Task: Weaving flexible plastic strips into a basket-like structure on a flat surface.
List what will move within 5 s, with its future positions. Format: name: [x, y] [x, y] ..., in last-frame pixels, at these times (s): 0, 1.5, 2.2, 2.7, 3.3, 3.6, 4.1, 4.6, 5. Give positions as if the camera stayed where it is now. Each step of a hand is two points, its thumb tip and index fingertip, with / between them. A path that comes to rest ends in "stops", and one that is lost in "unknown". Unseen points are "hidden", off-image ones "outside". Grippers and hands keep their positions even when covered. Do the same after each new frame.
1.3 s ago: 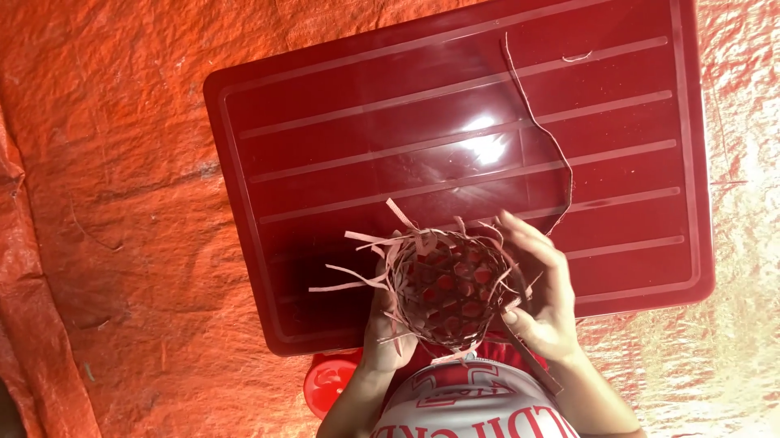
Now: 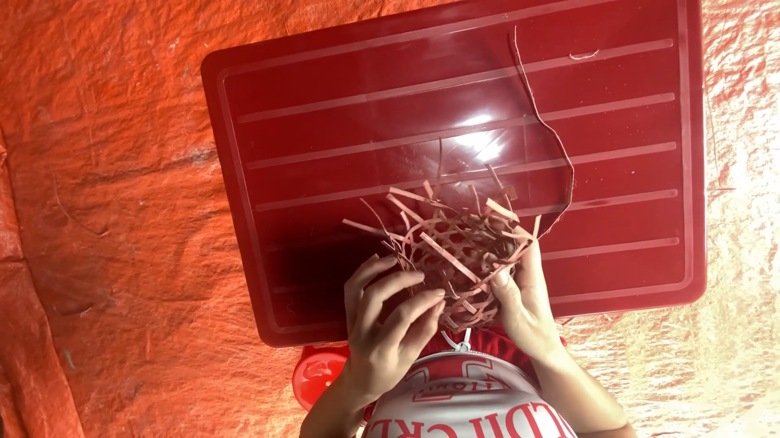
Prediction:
pink woven strip basket: [455, 268] [455, 262] [455, 262] [443, 286] [436, 310] [440, 302] [427, 294] stops
left hand: [441, 301]/[437, 293] [456, 305]/[462, 291] [443, 313]/[448, 297] [438, 364]/[312, 277] [440, 403]/[336, 266] [445, 387]/[385, 271] [423, 335]/[383, 235] [454, 350]/[344, 246] [461, 340]/[348, 245]
right hand: [497, 270]/[497, 223] [467, 286]/[489, 237] [468, 292]/[490, 228] [462, 326]/[484, 248] [481, 336]/[484, 251] [482, 282]/[467, 234] [475, 308]/[462, 238] [463, 309]/[464, 234] [469, 296]/[476, 226]

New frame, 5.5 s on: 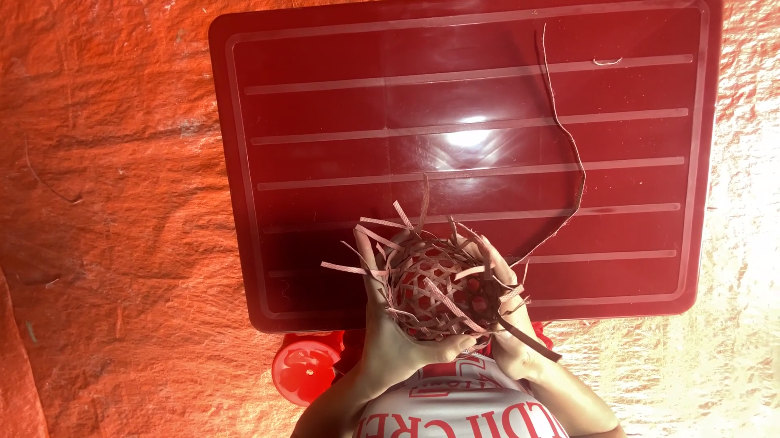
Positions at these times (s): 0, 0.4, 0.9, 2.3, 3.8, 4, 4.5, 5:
pink woven strip basket: [439, 287] [432, 284] [427, 285] [455, 282] [456, 298] [451, 298] [446, 305] [445, 312]
left hand: [473, 335]/[357, 232] [460, 330]/[332, 239] [332, 278]/[399, 237] [442, 331]/[336, 246] [446, 338]/[443, 329] [451, 333]/[436, 323] [452, 342]/[442, 338] [459, 358]/[448, 358]
right hand: [496, 304]/[510, 236] [506, 321]/[523, 299] [485, 318]/[493, 305] [501, 301]/[507, 235] [505, 327]/[517, 262] [496, 326]/[500, 268] [492, 336]/[491, 274] [489, 340]/[484, 278]

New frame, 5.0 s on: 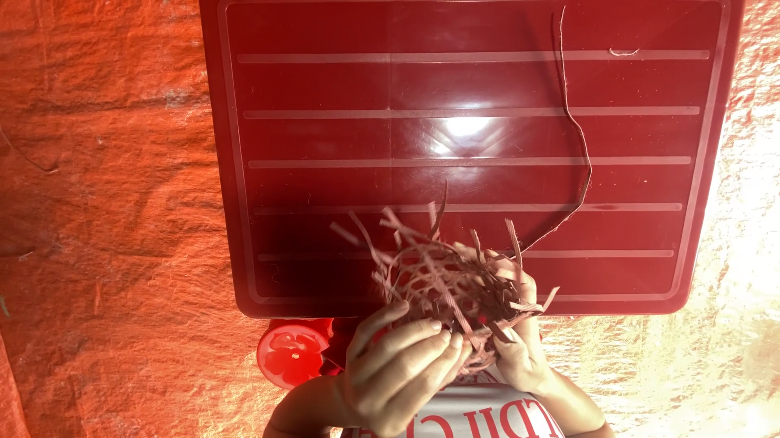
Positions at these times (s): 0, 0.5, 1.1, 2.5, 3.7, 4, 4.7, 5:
pink woven strip basket: [453, 298] [453, 316] [462, 345] [464, 289] [464, 302] [459, 302] [466, 322] [466, 331]
left hand: [468, 346]/[457, 347] [437, 434]/[378, 300] [439, 431]/[419, 296] [426, 348]/[392, 323] [469, 341]/[462, 334] [469, 345]/[461, 337] [388, 360]/[418, 266] [395, 379]/[431, 285]
right hand: [499, 330]/[493, 265] [514, 336]/[511, 257] [534, 354]/[510, 273] [510, 311]/[498, 234] [506, 330]/[493, 263] [505, 331]/[495, 265] [518, 286]/[511, 243] [525, 260]/[518, 230]

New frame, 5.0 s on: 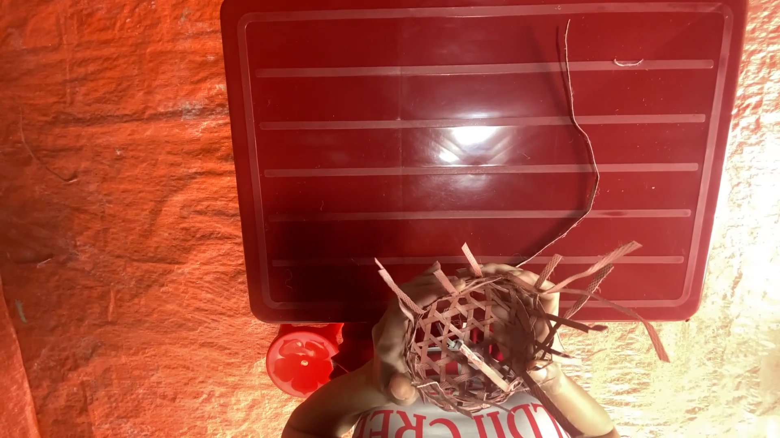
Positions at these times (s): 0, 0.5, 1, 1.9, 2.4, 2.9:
pink woven strip basket: [469, 341] [469, 317] [471, 316] [483, 335] [482, 343] [472, 336]
left hand: [397, 387]/[433, 294] [408, 404]/[357, 322] [457, 354]/[441, 344] [444, 362]/[426, 345] [429, 382]/[426, 374] [494, 394]/[480, 391]
right hand: [529, 270]/[522, 240] [520, 334]/[502, 269] [518, 330]/[505, 266] [525, 339]/[509, 280] [513, 270]/[503, 244] [530, 360]/[505, 304]

